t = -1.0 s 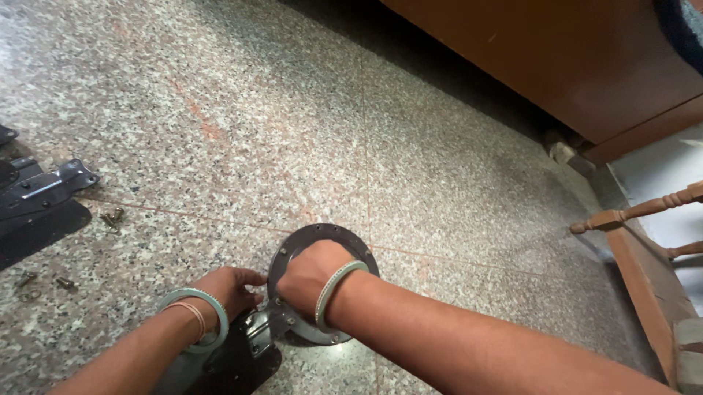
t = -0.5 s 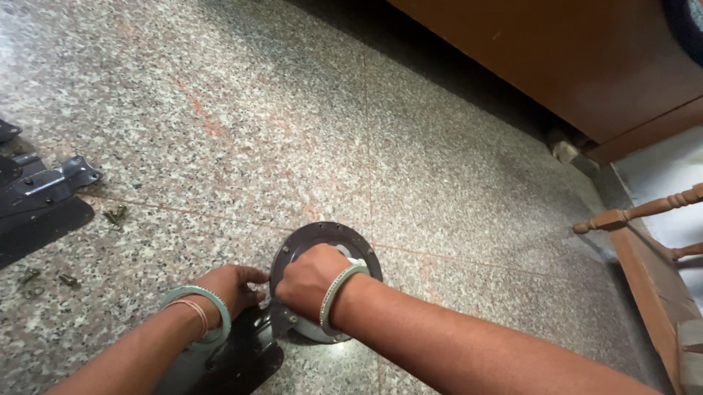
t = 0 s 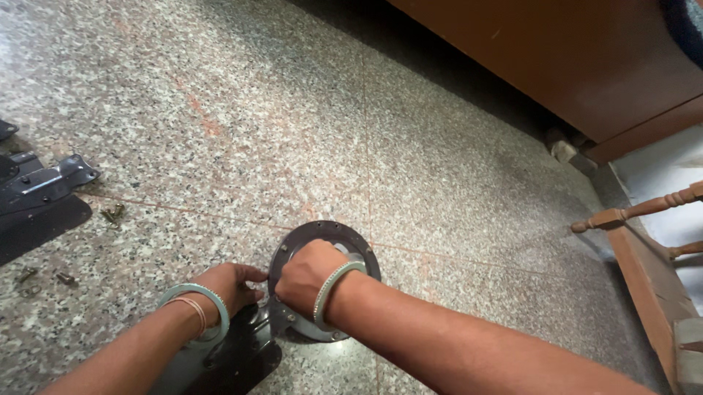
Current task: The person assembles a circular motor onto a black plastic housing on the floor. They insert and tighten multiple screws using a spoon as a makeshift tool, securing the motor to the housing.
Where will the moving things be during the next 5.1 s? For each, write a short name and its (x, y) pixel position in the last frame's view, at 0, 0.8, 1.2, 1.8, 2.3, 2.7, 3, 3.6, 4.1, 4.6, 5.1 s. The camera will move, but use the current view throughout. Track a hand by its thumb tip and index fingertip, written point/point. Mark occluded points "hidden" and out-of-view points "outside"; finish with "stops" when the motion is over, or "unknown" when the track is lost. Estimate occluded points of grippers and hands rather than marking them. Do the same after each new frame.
right hand: (305, 294)/(311, 296) (307, 299)/(314, 298) (301, 297)/(306, 306) (327, 293)/(321, 280) (330, 272)/(320, 270) (329, 276)/(327, 271) (327, 281)/(321, 275) (315, 297)/(318, 291) (313, 303)/(324, 297) (318, 305)/(329, 296) (316, 296)/(319, 282)

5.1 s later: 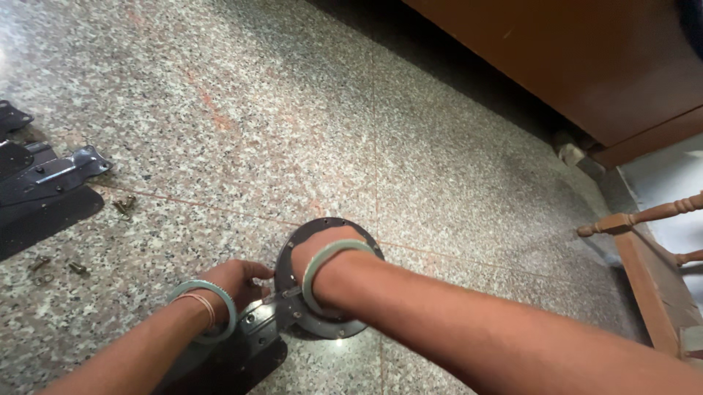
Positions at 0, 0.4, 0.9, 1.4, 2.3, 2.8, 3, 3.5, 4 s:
right hand: (322, 291)/(324, 277) (328, 288)/(329, 282) (310, 296)/(324, 293) (321, 288)/(323, 283) (323, 288)/(323, 283) (322, 288)/(322, 285) (318, 290)/(318, 284) (309, 296)/(321, 292) (309, 294)/(317, 285)

